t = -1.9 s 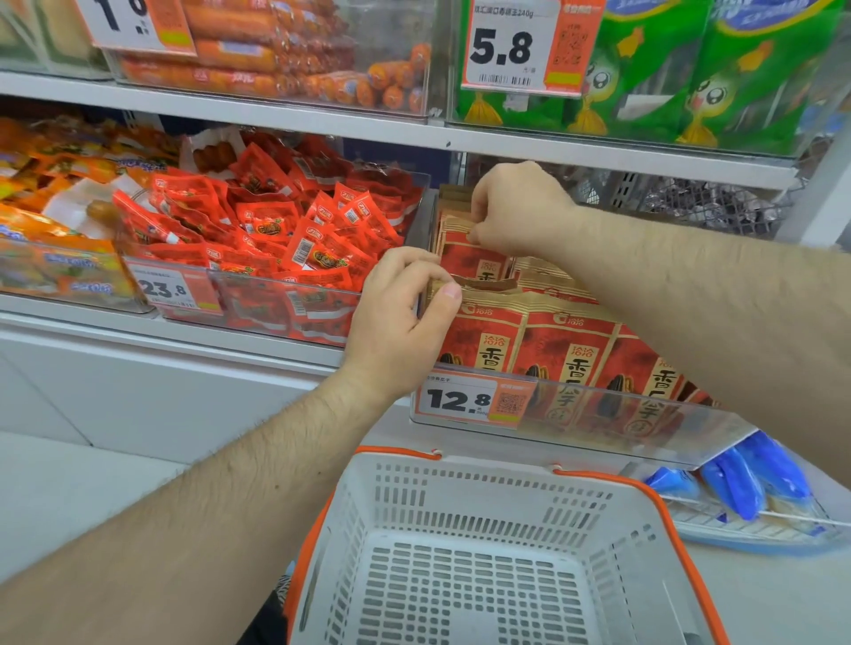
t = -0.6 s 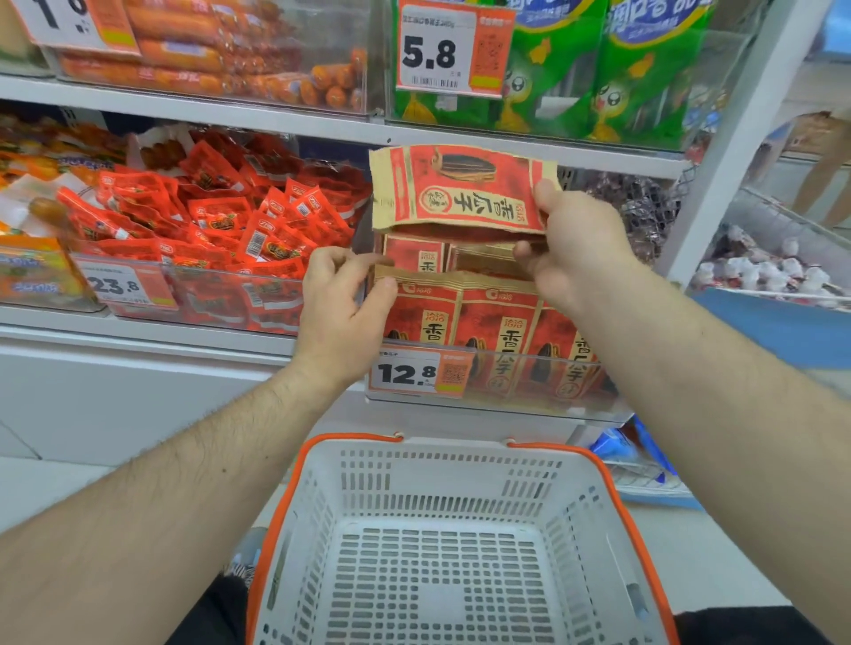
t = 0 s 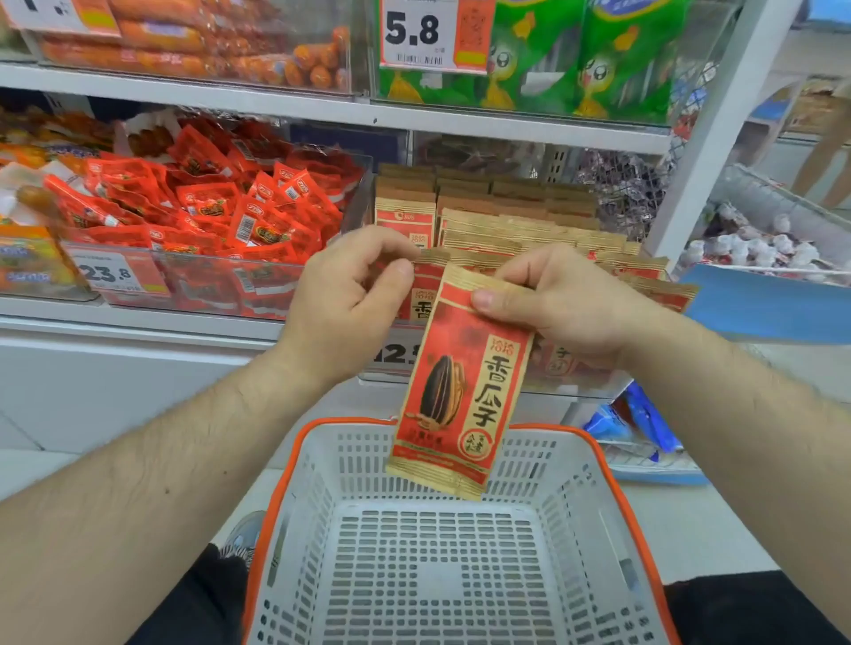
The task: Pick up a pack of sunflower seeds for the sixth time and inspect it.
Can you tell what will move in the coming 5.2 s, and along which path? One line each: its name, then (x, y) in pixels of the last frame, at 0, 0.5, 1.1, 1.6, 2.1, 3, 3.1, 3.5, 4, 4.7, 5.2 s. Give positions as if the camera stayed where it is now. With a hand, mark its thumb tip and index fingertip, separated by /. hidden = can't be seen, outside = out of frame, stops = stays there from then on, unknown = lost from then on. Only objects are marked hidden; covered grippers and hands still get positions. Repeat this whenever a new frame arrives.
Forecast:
red and tan sunflower seed pack: (461, 382) (479, 415) (461, 414) (453, 412) (453, 417) (458, 453) (465, 453) (470, 459) (461, 455) (454, 437) (442, 437)
left hand: (406, 260)/(423, 260) (445, 314)/(485, 326) (422, 310)/(467, 337) (410, 313)/(446, 337) (407, 322)/(444, 347) (451, 359)/(487, 392) (461, 356)/(497, 390) (486, 359)/(512, 422) (463, 361)/(467, 408) (447, 348)/(453, 395) (439, 344)/(454, 386)
right hand: (468, 296)/(485, 327) (495, 324)/(499, 359) (490, 348)/(478, 391) (471, 371)/(467, 422) (474, 404)/(470, 439) (474, 381)/(480, 428) (482, 378)/(481, 417) (476, 384)/(474, 414) (464, 422)/(472, 461) (460, 475)/(472, 492) (466, 499)/(468, 497)

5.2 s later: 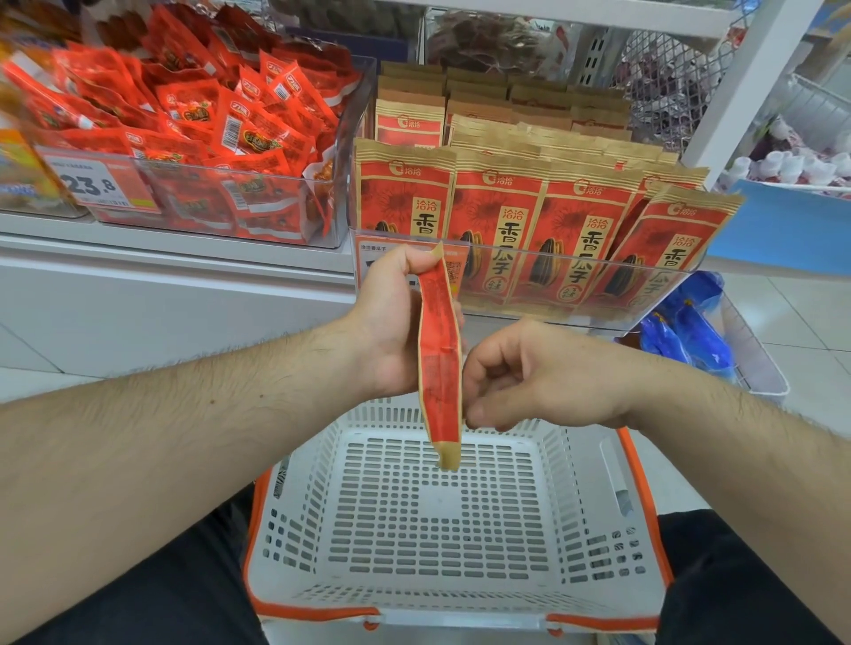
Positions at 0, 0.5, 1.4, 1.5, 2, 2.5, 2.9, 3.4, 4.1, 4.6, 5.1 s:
red and tan sunflower seed pack: (440, 356) (456, 345) (462, 365) (462, 367) (455, 363) (455, 367) (445, 376) (459, 390) (456, 378) (453, 366) (449, 361)
left hand: (441, 260)/(456, 304) (430, 239)/(480, 267) (434, 268)/(466, 304) (432, 273)/(466, 309) (418, 281)/(454, 315) (428, 292)/(461, 319) (461, 284)/(474, 343) (500, 289)/(517, 351) (473, 278)/(487, 348) (465, 269)/(474, 342) (457, 265)/(461, 335)
right hand: (463, 416)/(464, 415) (444, 363)/(484, 338) (482, 309)/(473, 343) (481, 312)/(471, 343) (475, 370)/(452, 341) (484, 420)/(448, 335) (454, 343)/(436, 350) (486, 319)/(471, 342) (469, 357)/(478, 383) (460, 409)/(473, 431) (482, 443)/(472, 434)

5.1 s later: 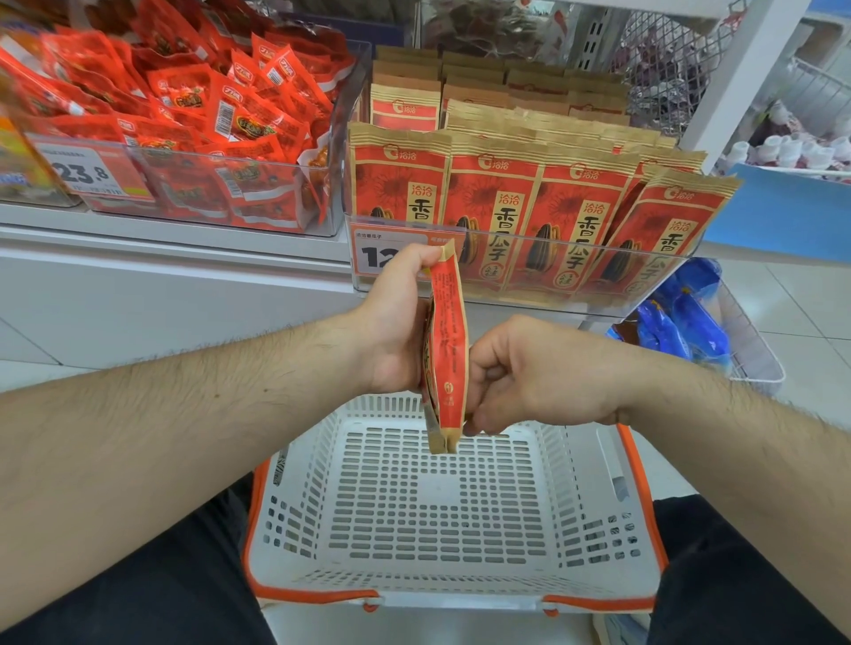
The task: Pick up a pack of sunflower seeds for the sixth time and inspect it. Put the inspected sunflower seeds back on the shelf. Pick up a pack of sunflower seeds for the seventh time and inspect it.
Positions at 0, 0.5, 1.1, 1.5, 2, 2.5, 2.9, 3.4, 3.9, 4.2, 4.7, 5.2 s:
red and tan sunflower seed pack: (445, 347) (445, 344) (452, 310) (474, 214) outside (407, 78) (405, 120) (406, 124) (415, 64) (443, 6) (437, 217) (479, 334)
left hand: (453, 251)/(458, 321) (445, 248)/(489, 301) (449, 216)/(463, 249) (305, 67)/(324, 64) (385, 153)/(384, 144) (385, 156)/(377, 152) (384, 158)/(380, 130) (366, 151)/(364, 146) (372, 154)/(366, 144) (365, 156)/(368, 137) (363, 144)/(365, 125) (458, 227)/(494, 242)
right hand: (478, 427)/(468, 419) (445, 357)/(489, 355) (467, 306)/(473, 292) (501, 222)/(491, 220) outside (422, 82)/(420, 73) (412, 73)/(401, 76) (366, 39)/(404, 91) (430, 20)/(434, 36) outside (482, 168)/(474, 166) (484, 269)/(497, 275)

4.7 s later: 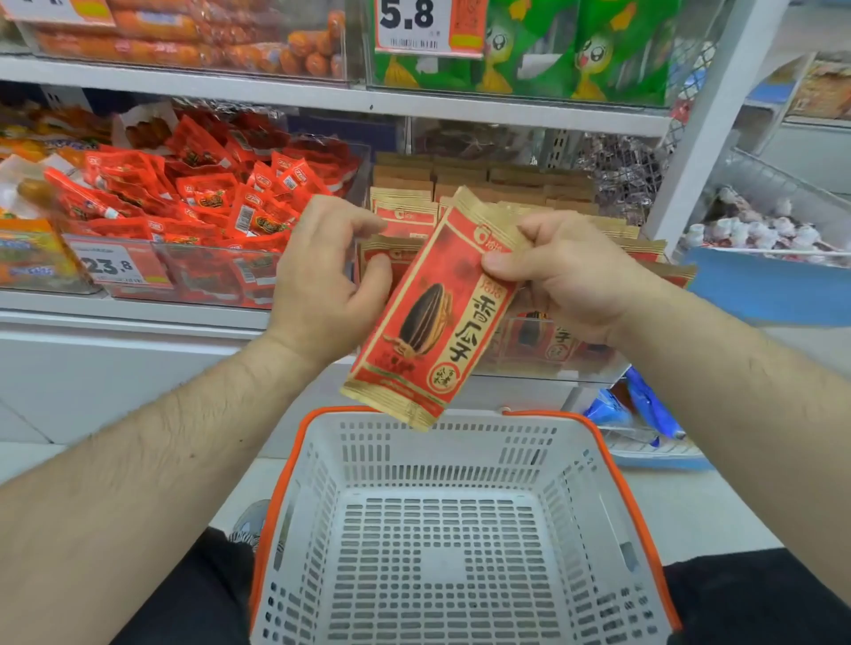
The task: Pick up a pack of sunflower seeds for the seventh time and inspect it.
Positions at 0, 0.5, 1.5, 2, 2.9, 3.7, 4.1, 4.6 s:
red and tan sunflower seed pack: (439, 309) (481, 410) (465, 416) (464, 418) (458, 422) (472, 458) (479, 462) (471, 453)
left hand: (373, 250)/(375, 232) (457, 313)/(490, 324) (421, 317)/(464, 339) (412, 324)/(453, 347) (410, 335)/(446, 355) (481, 345)/(517, 395) (488, 362)/(523, 414) (480, 361)/(494, 402)
right hand: (477, 268)/(470, 266) (483, 351)/(494, 355) (487, 376)/(489, 429) (483, 409)/(491, 450) (494, 480)/(476, 454) (492, 380)/(496, 406) (491, 383)/(501, 405) (478, 409)/(493, 443)

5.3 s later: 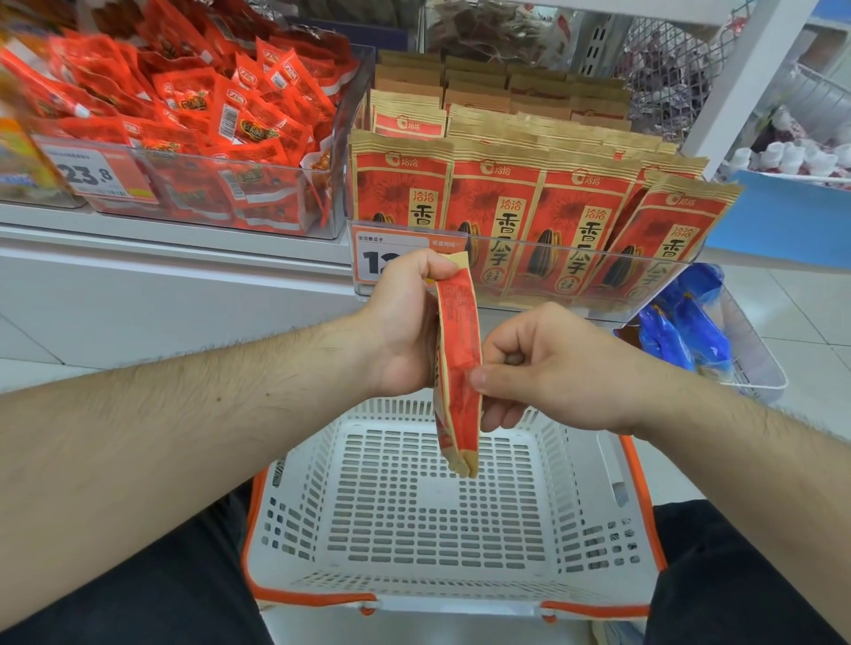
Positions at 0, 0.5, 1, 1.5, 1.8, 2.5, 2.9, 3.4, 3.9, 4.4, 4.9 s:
red and tan sunflower seed pack: (457, 364) (455, 358) (438, 352) (453, 349) (467, 341) (466, 357) (462, 351) (453, 351) (451, 352) (445, 353) (467, 378)
left hand: (457, 275)/(457, 308) (448, 271)/(455, 302) (439, 258)/(465, 292) (452, 248)/(483, 284) (451, 240)/(485, 267) (441, 254)/(484, 288) (425, 265)/(462, 290) (413, 270)/(452, 297) (417, 276)/(454, 304) (444, 286)/(466, 320) (517, 281)/(530, 341)
right hand: (468, 376)/(488, 403) (472, 431)/(479, 435) (469, 428)/(464, 433) (446, 370)/(461, 334) (445, 360)/(466, 319) (510, 281)/(487, 329) (488, 308)/(477, 359) (478, 340)/(473, 378) (489, 402)/(458, 364) (453, 395)/(444, 379) (495, 311)/(490, 332)

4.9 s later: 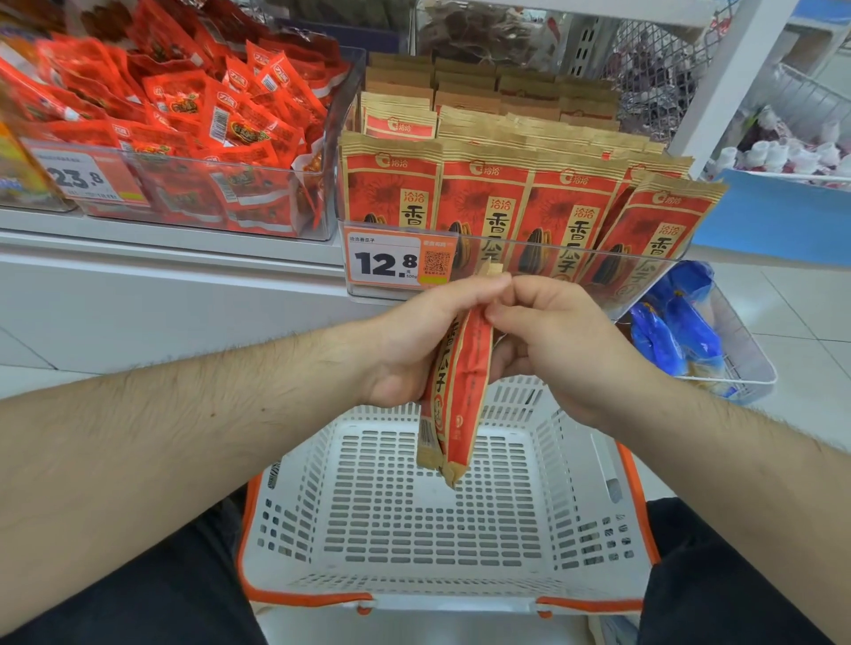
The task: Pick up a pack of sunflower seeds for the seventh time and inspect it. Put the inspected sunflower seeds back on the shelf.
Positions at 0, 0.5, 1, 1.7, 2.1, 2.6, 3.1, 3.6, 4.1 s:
red and tan sunflower seed pack: (459, 376) (460, 364) (451, 355) (450, 346) (439, 344) (463, 317) (472, 273) (486, 73) outside
left hand: (507, 280)/(521, 339) (477, 262)/(509, 331) (467, 254)/(481, 336) (455, 247)/(458, 320) (436, 245)/(468, 308) (446, 229)/(482, 244) (378, 150)/(393, 142) (375, 158)/(386, 155) (361, 158)/(367, 155)
right hand: (486, 310)/(481, 331) (473, 318)/(472, 348) (458, 353)/(448, 398) (465, 425)/(465, 431) (451, 393)/(466, 406) (442, 350)/(460, 323) (497, 260)/(488, 296) (514, 68)/(489, 97) outside

